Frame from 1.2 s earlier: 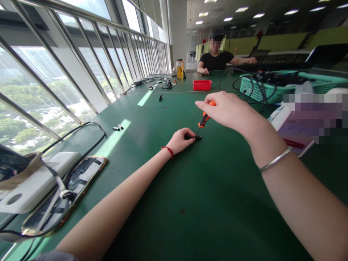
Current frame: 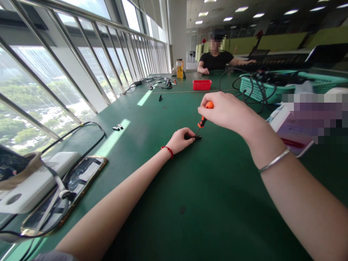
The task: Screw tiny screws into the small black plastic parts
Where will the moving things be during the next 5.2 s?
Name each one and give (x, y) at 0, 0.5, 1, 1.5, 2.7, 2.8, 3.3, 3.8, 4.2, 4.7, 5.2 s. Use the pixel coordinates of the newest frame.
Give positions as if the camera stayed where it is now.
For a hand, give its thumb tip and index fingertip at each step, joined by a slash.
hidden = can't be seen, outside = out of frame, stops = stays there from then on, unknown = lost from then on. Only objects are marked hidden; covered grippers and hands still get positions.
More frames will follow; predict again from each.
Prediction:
orange and black screwdriver: (204, 118) (203, 119) (203, 118) (204, 118) (204, 124) (215, 117) (203, 130) (202, 134) (203, 132) (207, 132) (208, 132)
left hand: (194, 139)/(194, 138) (194, 139)/(194, 138) (194, 139)/(194, 138) (194, 140)/(194, 138) (194, 140)/(194, 138) (194, 140)/(194, 138) (198, 139)/(194, 138) (196, 140)/(195, 139) (196, 141)/(196, 140) (130, 131)/(131, 133) (125, 136)/(127, 136)
right hand: (198, 110)/(204, 113) (194, 114)/(201, 106) (194, 108)/(205, 114) (197, 109)/(204, 109) (198, 118)/(200, 125) (214, 112)/(211, 120) (202, 136)/(200, 134) (201, 140)/(199, 138) (201, 139)/(199, 136) (206, 137)/(204, 135) (206, 137)/(204, 135)

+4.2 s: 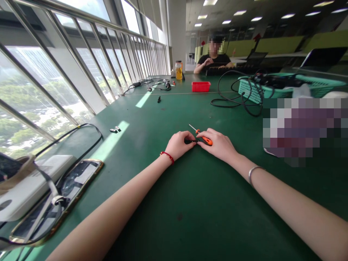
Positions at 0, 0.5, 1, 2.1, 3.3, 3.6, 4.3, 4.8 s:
left hand: (195, 144)/(195, 143) (127, 134)/(128, 135) (123, 139)/(124, 139) (197, 144)/(198, 142) (200, 151)/(200, 151) (197, 145)/(197, 144) (201, 151)/(200, 150) (198, 143)/(199, 145)

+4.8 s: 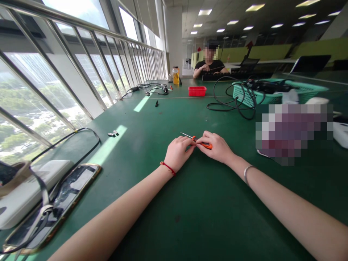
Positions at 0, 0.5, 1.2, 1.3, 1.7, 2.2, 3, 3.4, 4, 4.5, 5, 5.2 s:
orange and black screwdriver: (198, 141) (198, 140) (210, 132) (210, 132) (209, 133) (208, 134) (208, 135) (208, 134) (214, 120) (217, 123) stops
small black plastic part: (195, 144) (194, 144) (193, 144) (194, 144) (169, 135) (128, 141) (128, 141) (128, 142) (195, 142) stops
left hand: (194, 146)/(195, 148) (194, 146)/(194, 145) (194, 147)/(195, 146) (195, 148)/(196, 147) (171, 139)/(171, 139) (130, 141)/(127, 141) (128, 142)/(125, 142) (128, 142)/(125, 142) (194, 144)/(196, 143) stops
right hand: (198, 146)/(196, 145) (199, 146)/(197, 144) (210, 133)/(206, 135) (209, 134)/(205, 135) (208, 134)/(204, 136) (208, 136)/(204, 137) (207, 137)/(203, 138) (206, 139)/(204, 136) (213, 117)/(217, 118) (216, 113)/(222, 118) (216, 114)/(223, 118) (214, 116)/(221, 120)

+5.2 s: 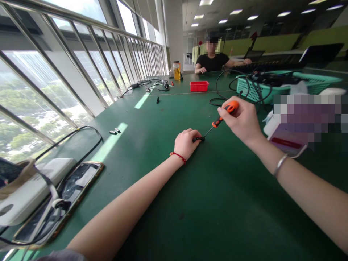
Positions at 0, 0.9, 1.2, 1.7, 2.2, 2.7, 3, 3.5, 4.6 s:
right hand: (218, 110)/(226, 115) (220, 107)/(223, 117) (217, 110)/(222, 108) (214, 111)/(221, 113) (211, 113)/(221, 108) (215, 110)/(222, 109) (215, 115)/(219, 104) (211, 117)/(217, 101) (212, 115)/(220, 102)

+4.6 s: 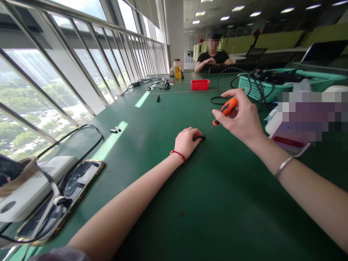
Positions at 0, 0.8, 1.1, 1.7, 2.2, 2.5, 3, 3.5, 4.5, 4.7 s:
orange and black screwdriver: (220, 117) (220, 120) (222, 121) (216, 119) (208, 115) stops
right hand: (213, 113)/(221, 100) (218, 111)/(220, 105) (217, 107)/(221, 112) (212, 114)/(217, 107) (206, 101)/(209, 104) (208, 96)/(213, 107) (207, 104)/(209, 105) (206, 103)/(209, 105) (206, 99)/(210, 109) (204, 107)/(208, 107)

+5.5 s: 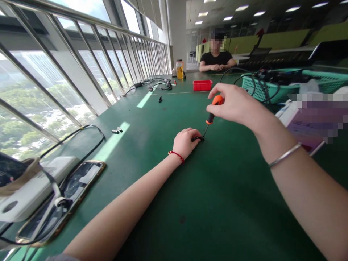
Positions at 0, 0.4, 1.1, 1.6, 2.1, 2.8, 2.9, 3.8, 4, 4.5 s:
orange and black screwdriver: (211, 117) (212, 117) (213, 117) (210, 117) (204, 116) (204, 117) (201, 117) (205, 118) stops
right hand: (206, 109)/(209, 104) (206, 106)/(210, 102) (204, 100)/(215, 113) (207, 110)/(210, 109) (202, 106)/(207, 111) (201, 111)/(203, 111) (198, 111)/(201, 109) (198, 110)/(203, 106) (197, 105)/(205, 111) (198, 107)/(204, 109)

